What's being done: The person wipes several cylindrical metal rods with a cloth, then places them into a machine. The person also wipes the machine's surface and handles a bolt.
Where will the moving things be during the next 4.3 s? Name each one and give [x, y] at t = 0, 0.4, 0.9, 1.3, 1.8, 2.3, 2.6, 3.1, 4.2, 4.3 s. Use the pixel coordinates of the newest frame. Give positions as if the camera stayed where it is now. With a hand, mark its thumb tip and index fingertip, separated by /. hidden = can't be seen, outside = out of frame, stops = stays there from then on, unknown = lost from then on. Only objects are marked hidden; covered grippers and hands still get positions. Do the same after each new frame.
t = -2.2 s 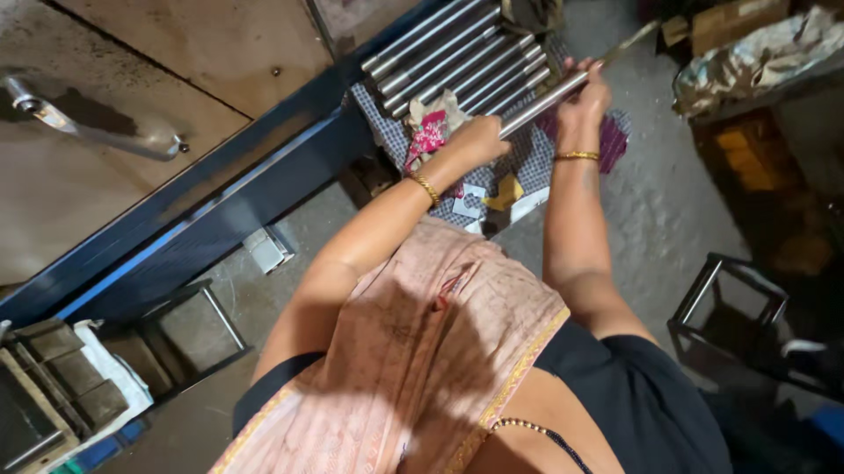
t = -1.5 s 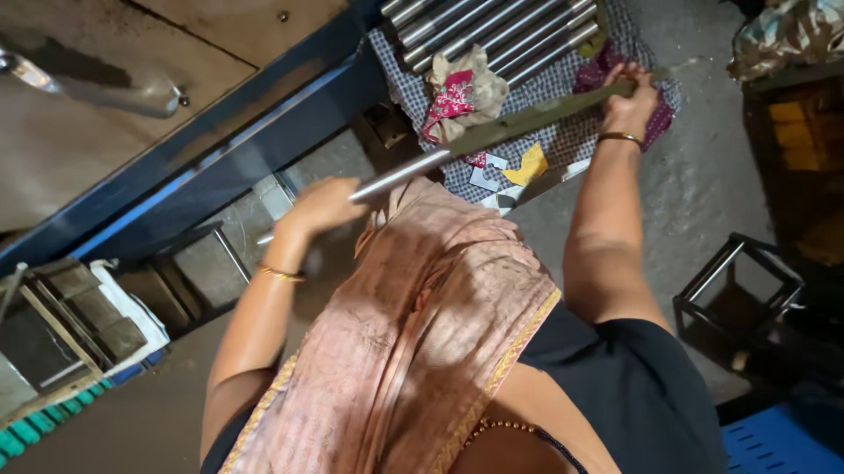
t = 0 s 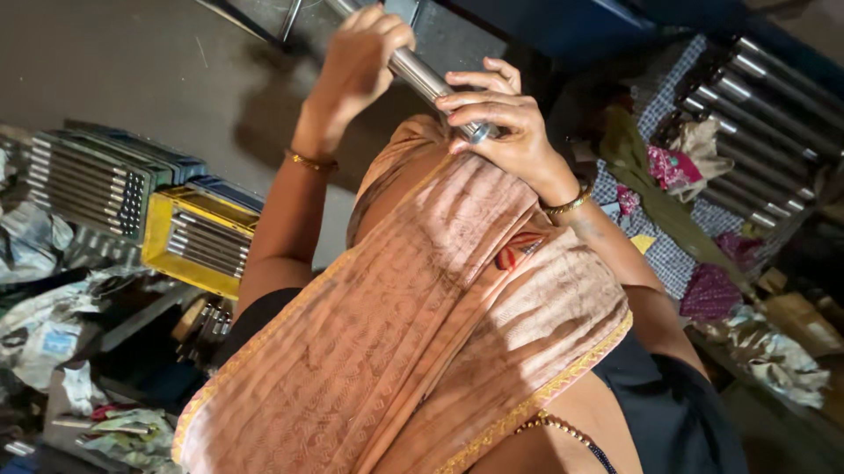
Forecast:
shiny steel tube: [400, 59] [367, 55] [340, 53] [323, 44] [303, 45] [309, 43] [301, 34] [298, 30] [335, 43] [328, 34]
left hand: [393, 55]/[404, 48] [359, 58]/[374, 43] [335, 46]/[342, 39] [312, 30]/[322, 28] [293, 47]/[310, 39] [310, 33]/[314, 30] [302, 22]/[305, 21] [292, 19]/[301, 16] [340, 48]/[332, 32] [365, 41]/[347, 34]
right hand: [449, 150]/[452, 125] [397, 131]/[395, 85] [373, 135]/[368, 112] [369, 129]/[357, 104] [361, 132]/[348, 87] [360, 126]/[348, 96] [357, 128]/[369, 113] [365, 104]/[374, 106] [391, 86]/[397, 86] [416, 71]/[421, 89]

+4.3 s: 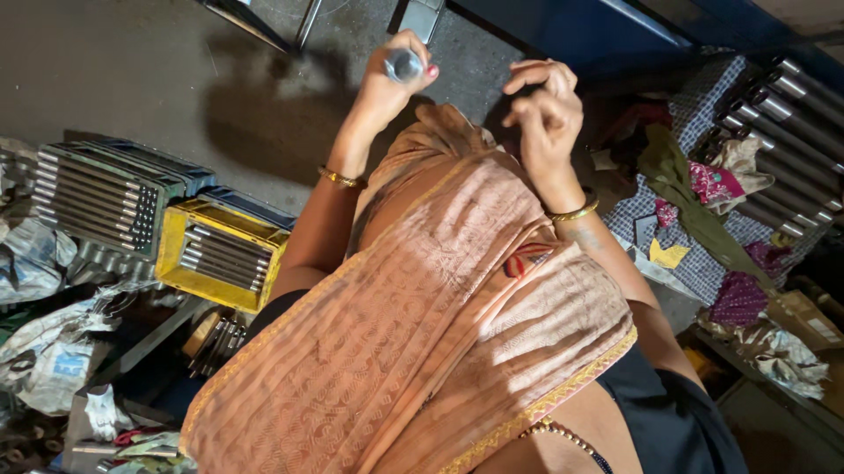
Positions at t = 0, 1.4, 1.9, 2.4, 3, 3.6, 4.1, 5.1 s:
shiny steel tube: [404, 66] [455, 99] [464, 100] [455, 99] [419, 81] [409, 63] [412, 29] [594, 147]
left hand: [438, 73]/[422, 67] [444, 78]/[466, 91] [449, 86]/[465, 96] [463, 73]/[480, 87] [423, 38]/[414, 51] [395, 12]/[389, 26] [445, 32]/[435, 31] [638, 75]/[608, 84]
right hand: [512, 105]/[515, 122] [420, 146]/[422, 106] [427, 145]/[432, 106] [445, 137]/[444, 119] [443, 134]/[439, 107] [453, 140]/[448, 112] [497, 132]/[506, 104] [565, 159]/[583, 165]

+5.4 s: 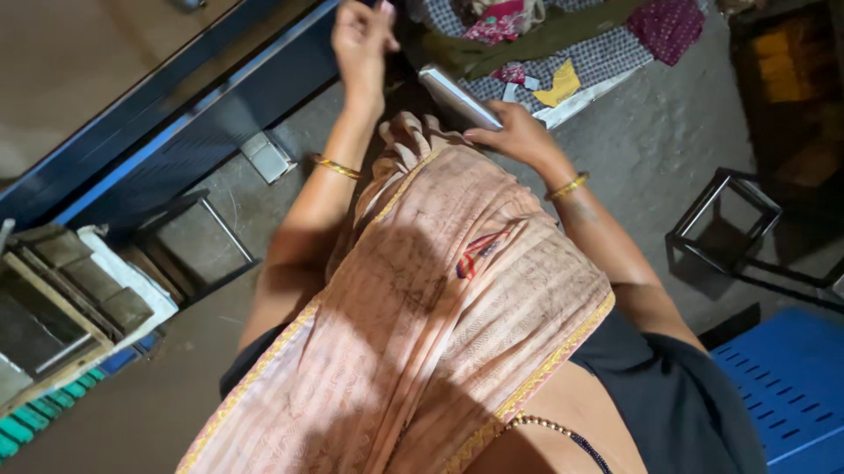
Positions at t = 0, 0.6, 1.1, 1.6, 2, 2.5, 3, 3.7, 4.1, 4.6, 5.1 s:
shiny steel tube: [480, 116] [580, 132] [577, 129] [560, 97] [538, 97] [536, 101] [536, 94] [537, 95] [549, 113] [558, 153] [574, 131]
flat metal snap gauge: [516, 86] [517, 99] [514, 123] [487, 66] [483, 60] [488, 64] [488, 60] [494, 57] [499, 68] [519, 98] [509, 114]
left hand: [386, 2]/[377, 20] [521, 95]/[510, 92] [516, 108]/[504, 82] [486, 39]/[494, 43] [481, 24]/[485, 47] [491, 27]/[490, 52] [492, 25]/[493, 47] [502, 16]/[497, 48] [521, 25]/[513, 56] [538, 61]/[528, 88] [516, 83]/[517, 91]
right hand: [464, 135]/[474, 116] [557, 134]/[571, 135] [554, 130]/[566, 129] [535, 107]/[551, 98] [513, 112]/[531, 93] [516, 121]/[528, 105] [513, 110]/[535, 96] [513, 110]/[530, 98] [526, 128]/[532, 116] [545, 166]/[542, 162] [553, 136]/[558, 131]

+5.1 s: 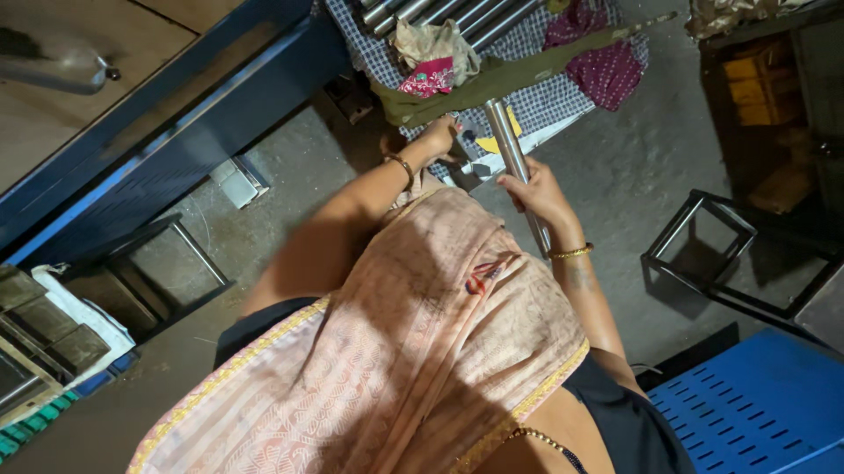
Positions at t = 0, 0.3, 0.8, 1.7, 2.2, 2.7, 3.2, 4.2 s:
shiny steel tube: [520, 174] [496, 158] [393, 131] [152, 273] [100, 346] [94, 373] [16, 342] [15, 361]
flat metal snap gauge: [462, 150] [458, 145] [466, 120] stops
left hand: [466, 122]/[468, 128] [465, 129]/[471, 123] [343, 58]/[353, 81] [62, 274]/[78, 275] outside outside outside outside
right hand: [498, 179]/[505, 174] [476, 166]/[484, 158] [381, 155]/[380, 130] [166, 290]/[156, 261] [212, 299]/[212, 284] [198, 291]/[191, 283] [46, 323]/[63, 305] [46, 340]/[35, 330]

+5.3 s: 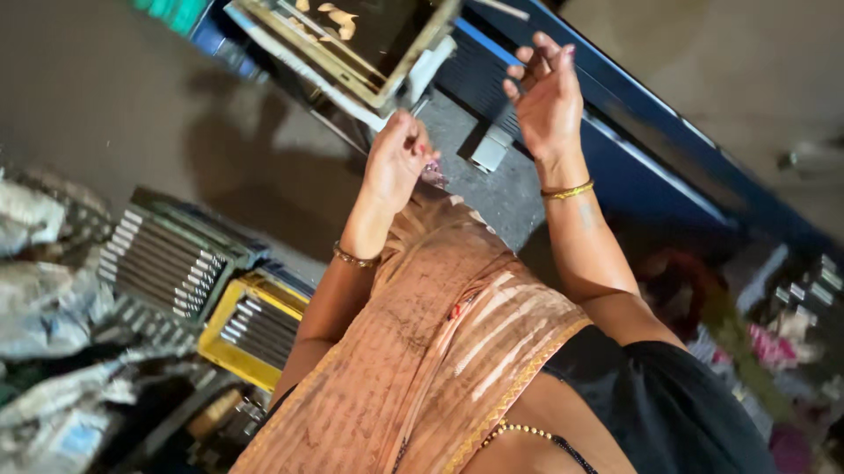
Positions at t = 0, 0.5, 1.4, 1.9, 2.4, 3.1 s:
beige and pink rag: [783, 337] [783, 337] [782, 347] outside [826, 321] [807, 287]
left hand: [403, 117]/[413, 130] [481, 156]/[485, 160] [777, 283]/[770, 286] [832, 314]/[835, 287] [819, 298]/[817, 277] [786, 279]/[785, 281]
right hand: [564, 54]/[539, 46] [647, 138]/[657, 124] [749, 335]/[776, 334] outside [781, 326]/[806, 306] outside

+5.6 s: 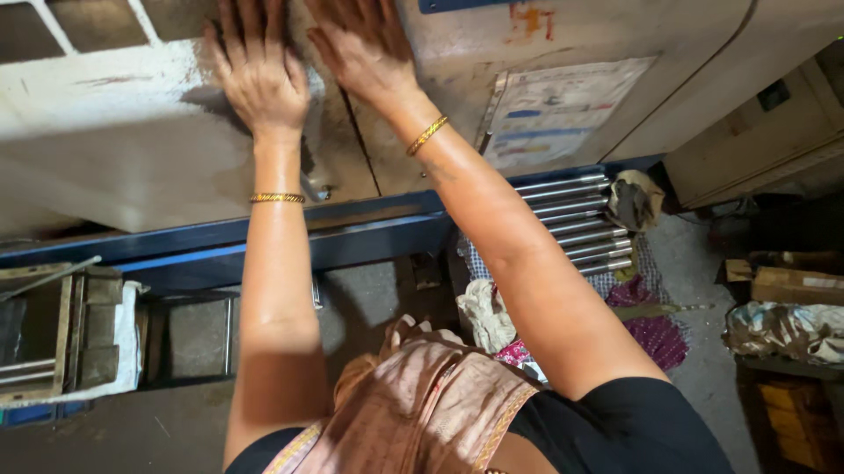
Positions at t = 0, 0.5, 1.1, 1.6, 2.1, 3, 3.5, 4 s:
left hand: [289, 47]/outside [323, 43]/outside [332, 78]/[318, 39] [327, 82]/[321, 45] [309, 89]/[322, 48] stops
right hand: [311, 34]/outside [339, 14]/outside [343, 9]/outside [340, 14]/outside [340, 13]/outside [340, 11]/outside [337, 12]/outside [344, 12]/outside

